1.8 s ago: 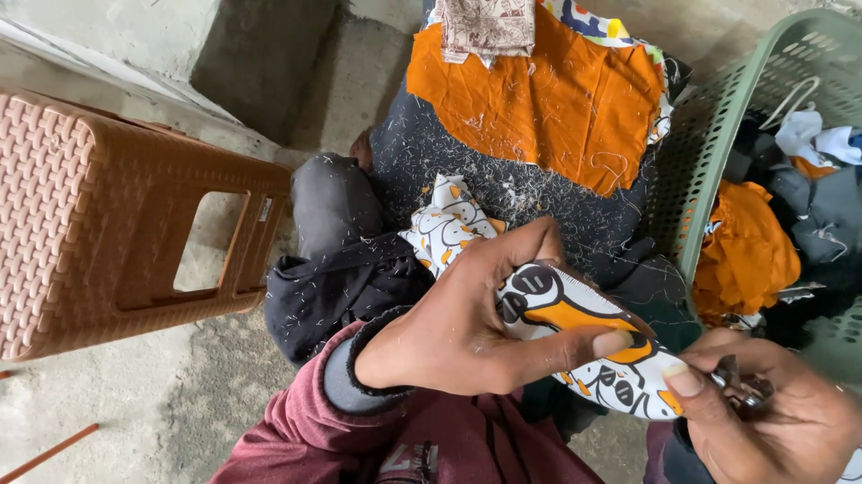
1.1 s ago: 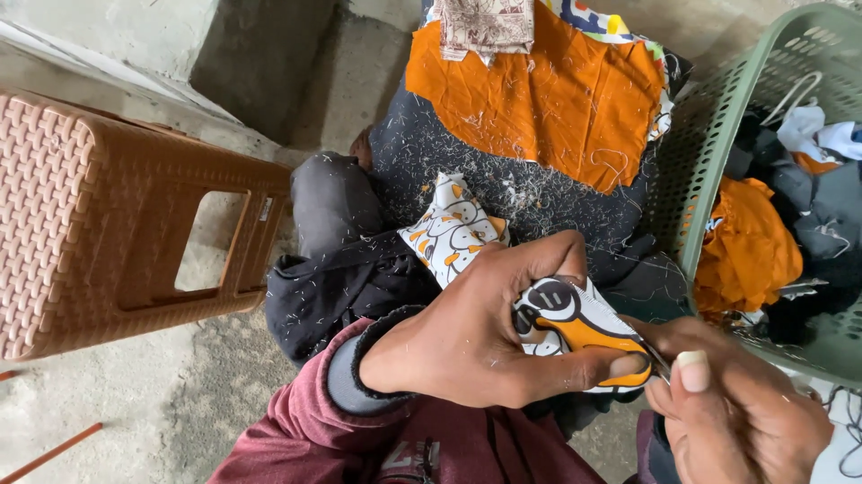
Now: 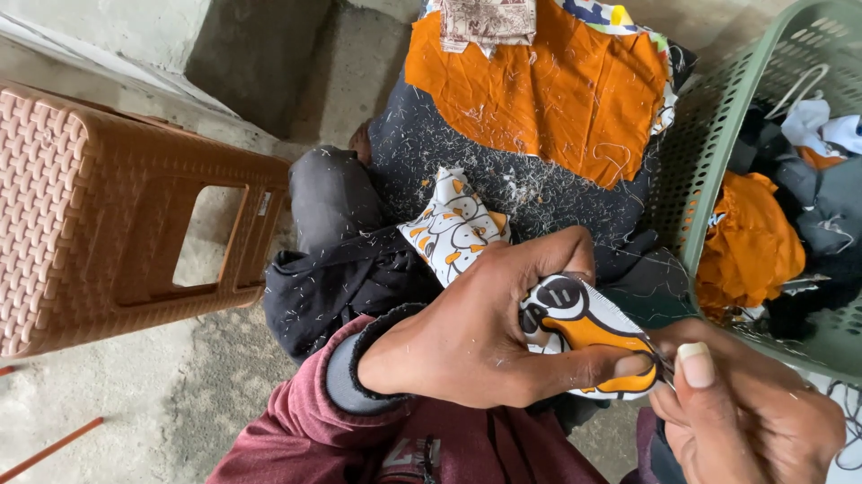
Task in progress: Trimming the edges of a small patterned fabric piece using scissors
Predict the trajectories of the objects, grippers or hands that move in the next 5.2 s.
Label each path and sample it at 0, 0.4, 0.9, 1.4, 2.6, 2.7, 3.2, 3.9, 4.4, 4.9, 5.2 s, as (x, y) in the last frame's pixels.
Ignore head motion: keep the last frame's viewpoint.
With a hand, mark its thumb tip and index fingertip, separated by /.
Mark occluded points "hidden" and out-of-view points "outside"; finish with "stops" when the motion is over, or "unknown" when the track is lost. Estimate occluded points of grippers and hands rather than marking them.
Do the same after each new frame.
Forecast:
white duck-print fabric piece: (568, 320) (567, 321) (567, 320) (567, 320) (563, 308) (563, 305) (559, 294) (569, 292) (554, 281) (547, 265) (551, 283)
small metal scissors (thread snips): (665, 371) (659, 370) (657, 368) (656, 366) (710, 375) (726, 372) (750, 364) (769, 334) (727, 316) (699, 329) (662, 341)
left hand: (626, 368)/(551, 314) (626, 369)/(552, 316) (626, 368)/(549, 313) (624, 366)/(551, 313) (618, 345)/(524, 289) (607, 336)/(532, 286) (589, 320)/(508, 285) (545, 224)/(508, 217) (529, 190)/(495, 222) (595, 291)/(517, 221) (610, 322)/(529, 248)
right hand: (682, 347)/(637, 362) (673, 339)/(668, 404) (668, 339)/(687, 422) (668, 336)/(675, 416) (661, 355)/(652, 362) (673, 354)/(677, 362) (700, 334)/(709, 352) (720, 308)/(729, 327) (680, 295)/(686, 301) (654, 310)/(674, 325) (690, 338)/(636, 302)

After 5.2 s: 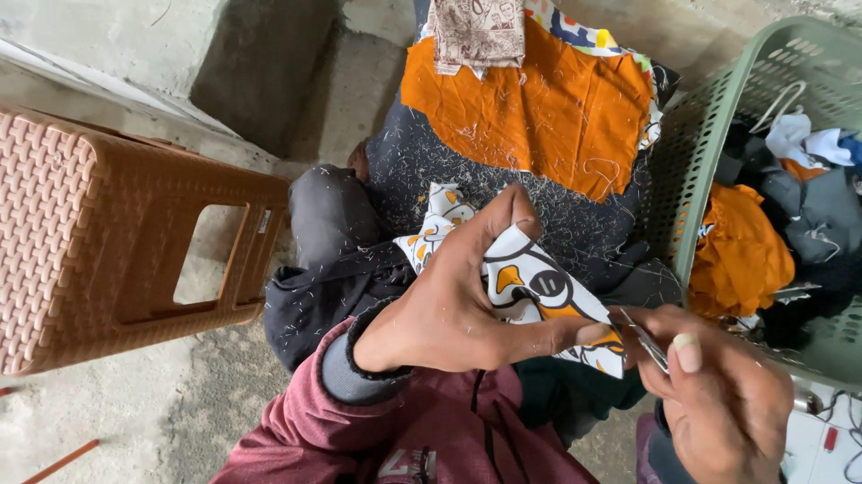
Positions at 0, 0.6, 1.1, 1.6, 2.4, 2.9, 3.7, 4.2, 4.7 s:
white duck-print fabric piece: (536, 289) (542, 299) (543, 299) (543, 300) (541, 301) (544, 300) (549, 301) stops
small metal scissors (thread snips): (649, 347) (631, 352) stops
left hand: (592, 325)/(515, 257) (599, 343)/(527, 269) (602, 343)/(526, 271) (602, 347)/(526, 273) (600, 344)/(527, 273) (600, 349)/(529, 272) (605, 353)/(551, 284) (609, 357)/(558, 284) (610, 358)/(561, 284)
right hand: (675, 342)/(625, 310) (657, 337)/(629, 364) (657, 333)/(626, 363) (657, 337)/(628, 368) (657, 333)/(639, 390) (650, 331)/(629, 387) (648, 332)/(632, 394) stops

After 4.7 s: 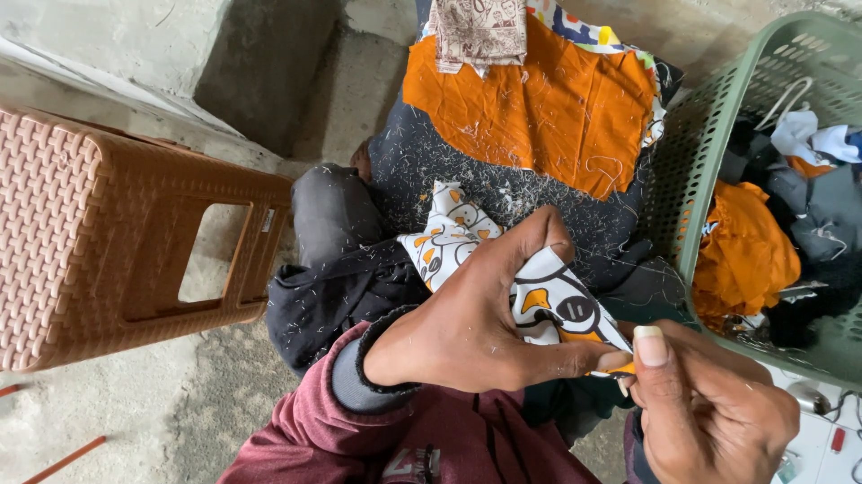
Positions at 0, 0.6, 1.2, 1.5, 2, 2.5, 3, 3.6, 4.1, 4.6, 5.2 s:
white duck-print fabric piece: (550, 301) (549, 302) (536, 292) (542, 295) (531, 294) (540, 304) stops
small metal scissors (thread snips): (632, 351) (629, 351) (664, 359) (706, 370) (687, 376) (626, 351) (625, 353) stops
left hand: (610, 354)/(561, 280) (611, 360)/(560, 282) (593, 333)/(536, 261) (582, 330)/(531, 268) (592, 329)/(511, 270) (603, 347)/(531, 290) (603, 350)/(536, 289) (609, 352)/(536, 291) (611, 351)/(538, 289) (608, 352)/(543, 289) (610, 359)/(545, 291)
right hand: (648, 327)/(639, 392) (649, 329)/(629, 386) (599, 335)/(612, 346) (645, 346)/(682, 400) (635, 355)/(626, 368) (651, 336)/(607, 345) (648, 336)/(635, 381) (652, 337)/(629, 368) (658, 338)/(629, 377) (646, 337)/(621, 365) (643, 336)/(628, 378)

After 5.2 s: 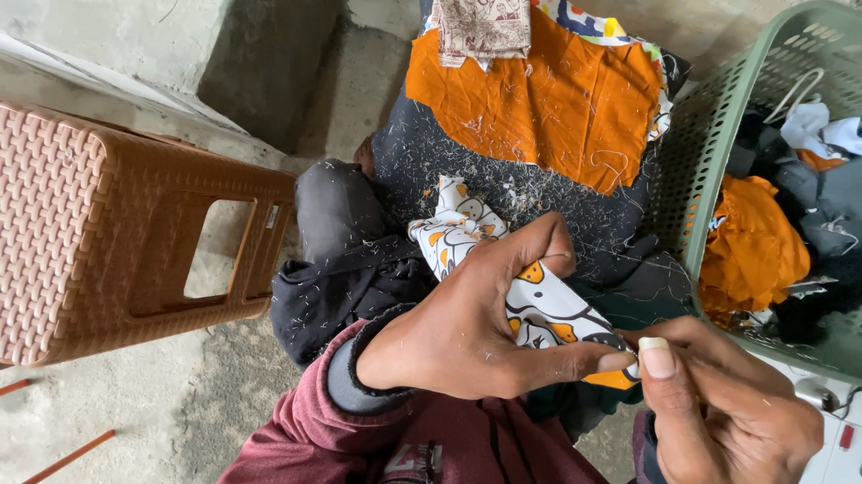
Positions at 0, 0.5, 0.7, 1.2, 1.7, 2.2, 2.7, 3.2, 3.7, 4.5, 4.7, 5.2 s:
white duck-print fabric piece: (544, 304) (542, 301) (539, 297) (544, 297) (550, 301) (554, 305) (551, 306) (555, 320) (557, 320) (562, 313) stops
small metal scissors (thread snips): (634, 354) (638, 351) (659, 362) (712, 376) (735, 370) (719, 389) (704, 376) (659, 365) (662, 370) (662, 363) (661, 360) (657, 357)
left hand: (614, 355)/(547, 286) (616, 353)/(542, 283) (608, 343)/(535, 281) (588, 324)/(510, 288) (569, 326)/(569, 332) (627, 348)/(565, 299) (620, 347)/(543, 298) (627, 369)/(556, 326) (630, 370)/(562, 322) (635, 364)/(566, 316) (634, 357)/(561, 312) (632, 358)/(561, 313)
right hand: (648, 332)/(632, 374) (664, 344)/(625, 363) (636, 395)/(653, 341) (653, 344)/(658, 361) (682, 341)/(690, 369) (659, 348)/(667, 359) (663, 353)/(657, 344) (686, 346)/(632, 352) (688, 343)/(641, 360) (683, 333)/(661, 381) (681, 334)/(662, 386) (679, 329)/(646, 352)

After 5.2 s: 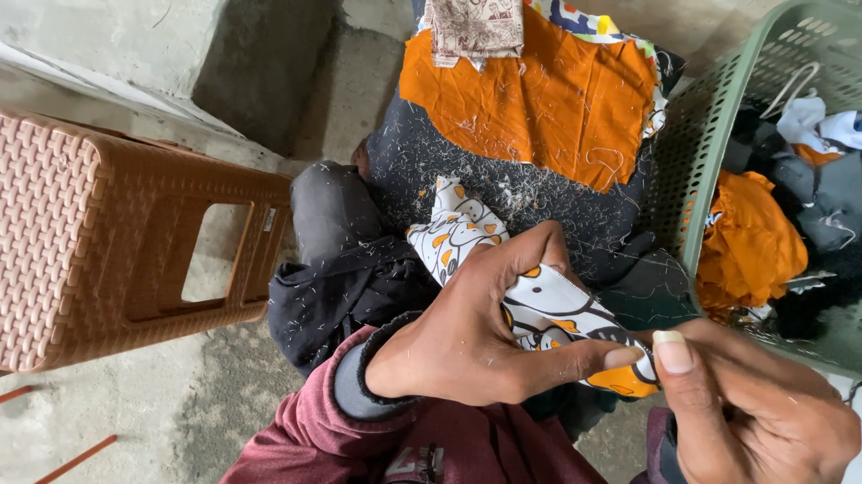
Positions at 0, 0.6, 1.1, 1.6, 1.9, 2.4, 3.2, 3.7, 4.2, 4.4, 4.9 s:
small metal scissors (thread snips): (648, 354) (646, 358) (644, 360) (644, 360) (642, 360) (677, 367) (680, 360) (635, 344) stops
left hand: (619, 355)/(549, 311) (616, 364)/(553, 317) (611, 360)/(562, 315) (610, 361)/(564, 312) (617, 363)/(563, 312) (610, 343)/(533, 292) (588, 326)/(501, 282) (623, 354)/(547, 301) stops
right hand: (669, 326)/(638, 348) (671, 333)/(641, 373) (662, 330)/(680, 413) (658, 327)/(678, 407) (653, 327)/(655, 399) (627, 349)/(626, 336) (649, 350)/(632, 347) (661, 334)/(657, 396) (658, 334)/(645, 379) (659, 337)/(658, 401) (659, 337)/(652, 391)

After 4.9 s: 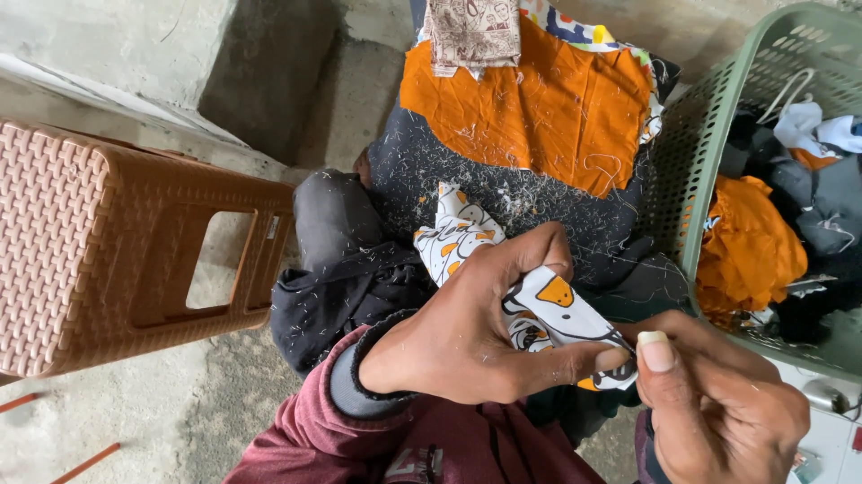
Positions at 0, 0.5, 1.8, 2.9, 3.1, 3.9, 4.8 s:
white duck-print fabric piece: (547, 308) (548, 308) (540, 284) (522, 280) (520, 282) stops
small metal scissors (thread snips): (626, 346) (626, 346) (700, 342) (679, 374) (687, 375) (622, 349) (618, 347)
left hand: (613, 352)/(540, 301) (615, 357)/(543, 303) (581, 320)/(523, 274) (579, 328)/(507, 248) (573, 327)/(504, 246) (596, 349)/(518, 256) (593, 344)/(513, 254)
right hand: (651, 336)/(646, 390) (643, 333)/(616, 361) (649, 332)/(651, 349) (631, 348)/(644, 369) (635, 345)/(648, 363) (650, 334)/(624, 387) (640, 329)/(618, 376)

